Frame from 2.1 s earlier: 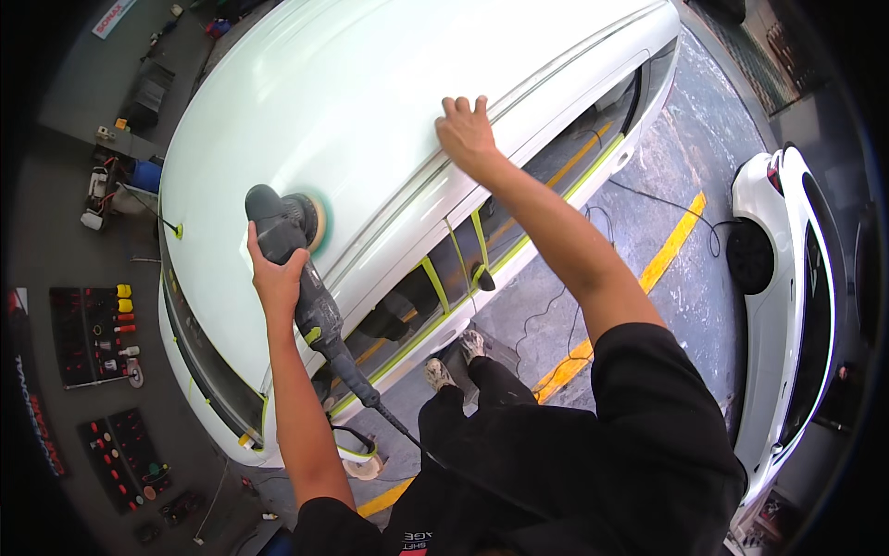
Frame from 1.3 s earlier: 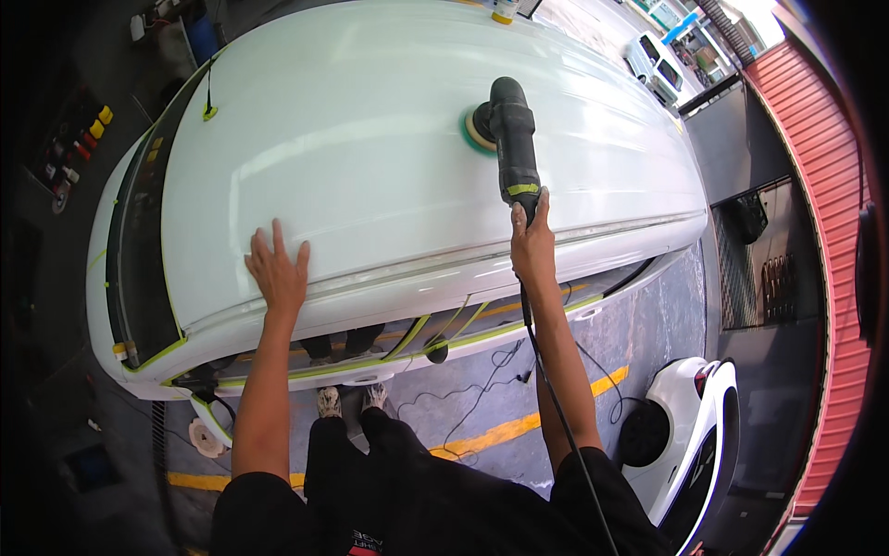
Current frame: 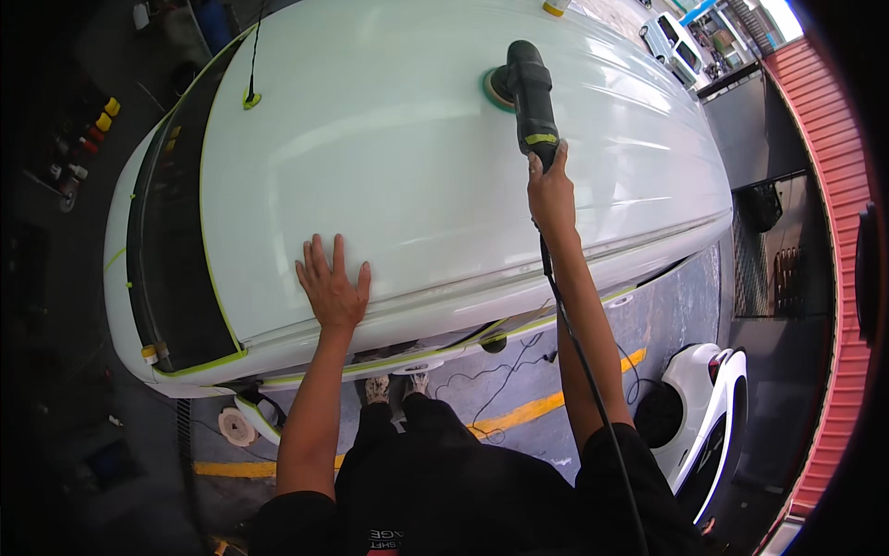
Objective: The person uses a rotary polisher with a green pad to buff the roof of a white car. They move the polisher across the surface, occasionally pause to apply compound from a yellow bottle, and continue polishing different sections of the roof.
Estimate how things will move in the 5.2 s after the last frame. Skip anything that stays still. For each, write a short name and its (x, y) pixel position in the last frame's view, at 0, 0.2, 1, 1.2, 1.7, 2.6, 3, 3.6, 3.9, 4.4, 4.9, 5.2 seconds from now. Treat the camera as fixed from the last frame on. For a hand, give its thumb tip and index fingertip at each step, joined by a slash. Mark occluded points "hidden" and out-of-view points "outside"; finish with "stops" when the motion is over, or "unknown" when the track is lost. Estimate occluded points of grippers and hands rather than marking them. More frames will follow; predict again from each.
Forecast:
black rotary polisher with green pad: (532, 100) (435, 81) (274, 109) (288, 109) (348, 89) (327, 88) (273, 78) (273, 73) (272, 73) (279, 70) (434, 47) (532, 68)
right hand: (532, 157)/(564, 145) (442, 142)/(476, 119) (314, 148)/(334, 108) (336, 150)/(357, 110) (369, 151)/(407, 119) (359, 147)/(371, 103) (307, 117)/(315, 79) (301, 108)/(310, 75) (302, 110)/(310, 76) (313, 108)/(322, 74) (453, 99)/(472, 72) (532, 117)/(556, 98)

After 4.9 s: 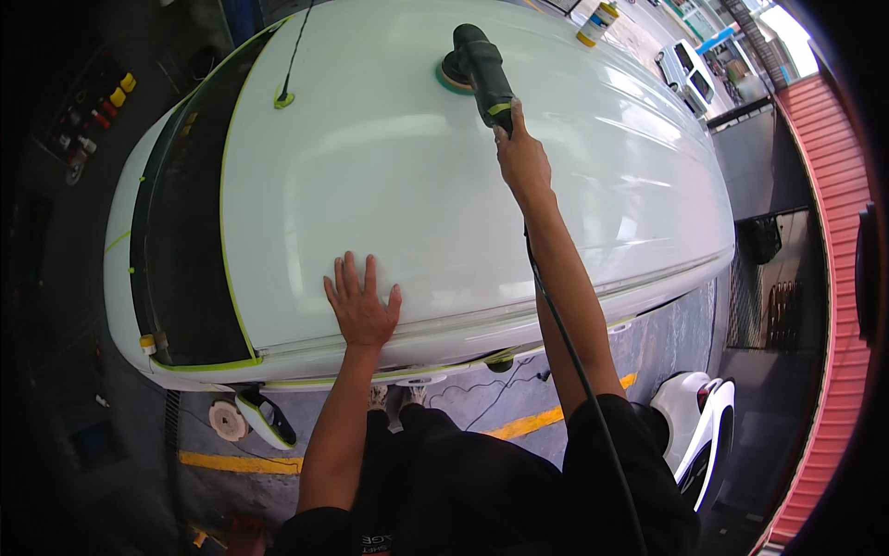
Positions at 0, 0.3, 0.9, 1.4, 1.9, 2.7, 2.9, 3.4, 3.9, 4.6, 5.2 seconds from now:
black rotary polisher with green pad: (485, 75) (575, 109) (473, 102) (353, 132) (526, 147) (416, 184) (388, 210) (581, 185) (607, 150) (629, 129) (579, 130)
left hand: (393, 288)/(369, 257) (389, 289)/(366, 258) (395, 286)/(370, 256) (393, 286)/(370, 256) (392, 284)/(369, 254) (393, 280)/(366, 259) (378, 276)/(352, 265) (436, 271)/(416, 245) stops
right hand: (499, 131)/(518, 105) (570, 157)/(592, 140) (478, 170)/(504, 137) (382, 200)/(395, 156) (529, 221)/(559, 189) (440, 274)/(465, 227) (422, 290)/(437, 240) (568, 255)/(595, 226) (586, 201)/(611, 182) (622, 169)/(640, 156) (591, 189)/(609, 162)

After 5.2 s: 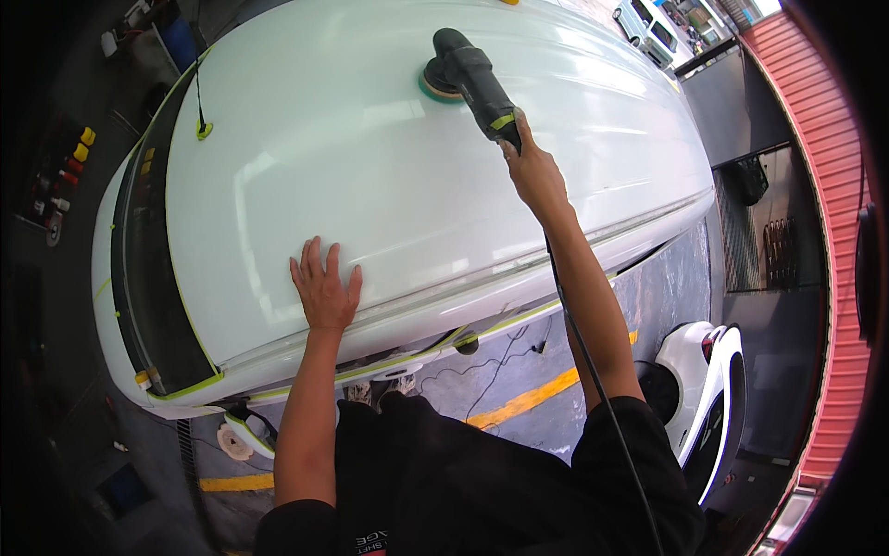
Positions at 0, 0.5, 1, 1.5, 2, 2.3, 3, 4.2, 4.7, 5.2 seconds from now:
black rotary polisher with green pad: (479, 86) (442, 114) (334, 175) (532, 120) (484, 121) (513, 113) (427, 153) (420, 149) (530, 126) (522, 126)
right hand: (504, 145)/(523, 112) (448, 193)/(479, 153) (381, 252)/(387, 200) (535, 182)/(563, 155) (509, 196)/(534, 161) (520, 176)/(549, 149) (461, 232)/(482, 185) (430, 230)/(452, 187) (504, 187)/(534, 164) (499, 191)/(527, 165)

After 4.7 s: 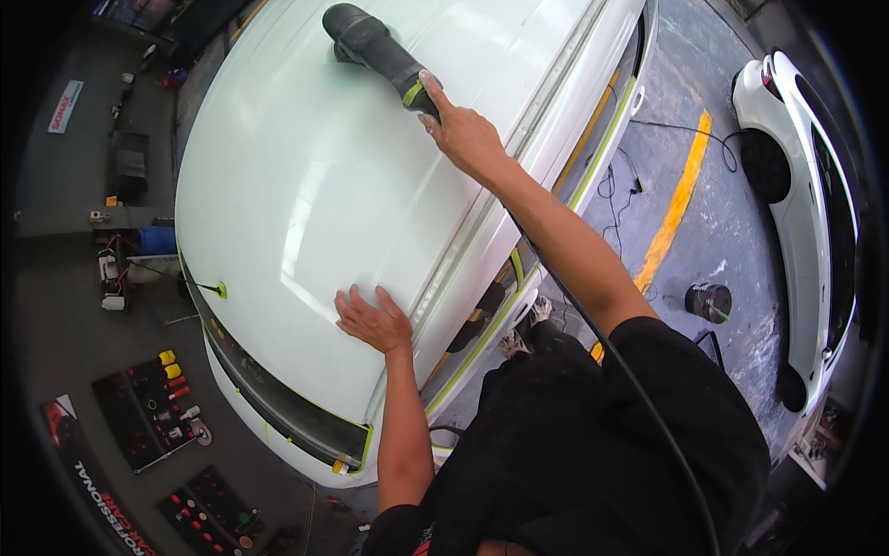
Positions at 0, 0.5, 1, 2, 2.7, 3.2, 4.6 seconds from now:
black rotary polisher with green pad: (383, 58) (377, 67) (365, 110) (355, 125) (338, 170) (342, 112) (389, 43)
left hand: (378, 287)/(354, 286) (374, 289)/(350, 289) (375, 288)/(351, 287) (375, 279)/(350, 279) (353, 145)/(295, 138) (362, 92)/(309, 78) (412, 21)/outside
right hand: (421, 122)/(425, 77) (421, 129)/(420, 84) (427, 172)/(417, 125) (413, 187)/(404, 138) (488, 82)/(500, 48) (501, 41)/(524, 14) (501, 44)/(524, 18)

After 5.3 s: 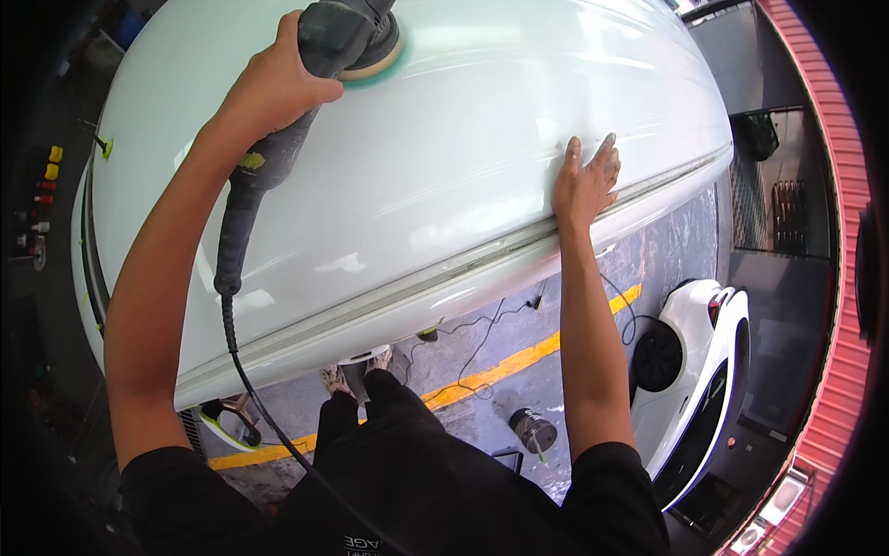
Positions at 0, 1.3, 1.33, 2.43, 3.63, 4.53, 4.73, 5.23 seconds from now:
black rotary polisher with green pad: (294, 100) (302, 90) (306, 88) (353, 63) (389, 60) (356, 63) (412, 43) (473, 21)
left hand: (327, 87)/(301, 20) (350, 72)/outside (351, 70)/outside (399, 55)/outside (438, 47)/outside (394, 58)/outside (450, 45)/outside (509, 33)/outside

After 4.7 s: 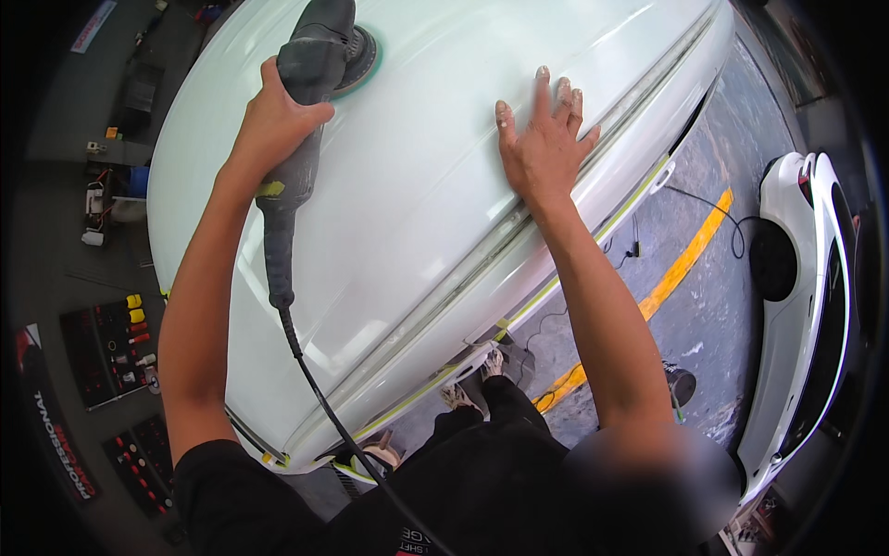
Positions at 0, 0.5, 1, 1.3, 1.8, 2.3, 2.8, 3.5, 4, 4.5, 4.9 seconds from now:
black rotary polisher with green pad: (299, 128) (339, 65) (375, 43) (364, 60) (263, 167) (333, 86) (281, 142) (242, 355) (272, 328) (293, 132) outside
left hand: (323, 109)/(277, 65) (371, 50)/(327, 7) (395, 27)/outside (393, 41)/outside (286, 153)/(254, 95) (363, 63)/(322, 12) (310, 126)/(265, 75) (249, 353)/(204, 310) (279, 298)/(226, 289) (282, 291)/(247, 282) (283, 293)/(250, 282)
right hand: (501, 108)/(545, 73) (500, 110)/(544, 75) (506, 111)/(553, 77) (510, 109)/(557, 75) (512, 102)/(562, 68) (508, 104)/(557, 70) (510, 101)/(559, 69) (523, 93)/(568, 61) (322, 407)/(331, 356) (367, 192)/(373, 124) (448, 30)/outside

